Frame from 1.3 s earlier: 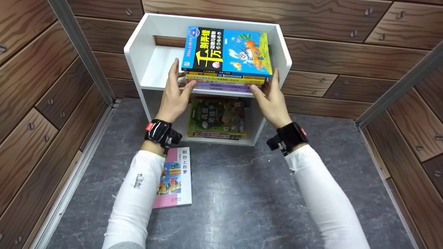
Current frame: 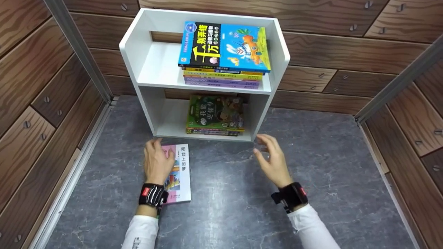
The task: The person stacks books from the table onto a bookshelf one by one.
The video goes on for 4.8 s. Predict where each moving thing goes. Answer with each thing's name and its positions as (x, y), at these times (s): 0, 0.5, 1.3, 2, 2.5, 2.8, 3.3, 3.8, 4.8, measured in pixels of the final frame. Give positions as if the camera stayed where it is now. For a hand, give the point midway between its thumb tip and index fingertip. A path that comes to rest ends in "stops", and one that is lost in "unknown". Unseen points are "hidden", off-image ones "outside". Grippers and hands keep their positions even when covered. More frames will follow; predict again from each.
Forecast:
pink and white picture book: (172, 174) (171, 173) (171, 172) (190, 156) (221, 156) (225, 159) (226, 164) (231, 173) (233, 169)
left hand: (175, 147) (169, 172) (174, 174) (190, 157) (220, 158) (223, 160) (210, 153) (221, 170) (214, 166)
right hand: (261, 145) (257, 166) (254, 175) (252, 170) (249, 165) (248, 169) (252, 173) (256, 172) (279, 148)

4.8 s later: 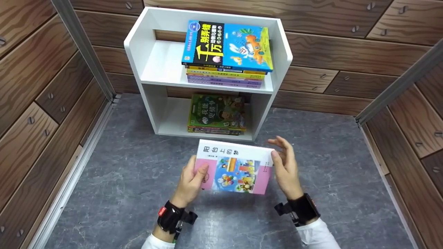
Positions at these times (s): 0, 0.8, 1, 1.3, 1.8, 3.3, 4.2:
pink and white picture book: (234, 167) (228, 161) (227, 157) (225, 152) (224, 138) (220, 120) (219, 113)
left hand: (215, 165) (204, 158) (202, 155) (210, 156) (209, 143) (208, 127) (208, 127)
right hand: (280, 147) (266, 161) (262, 162) (255, 163) (253, 147) (247, 131) (246, 128)

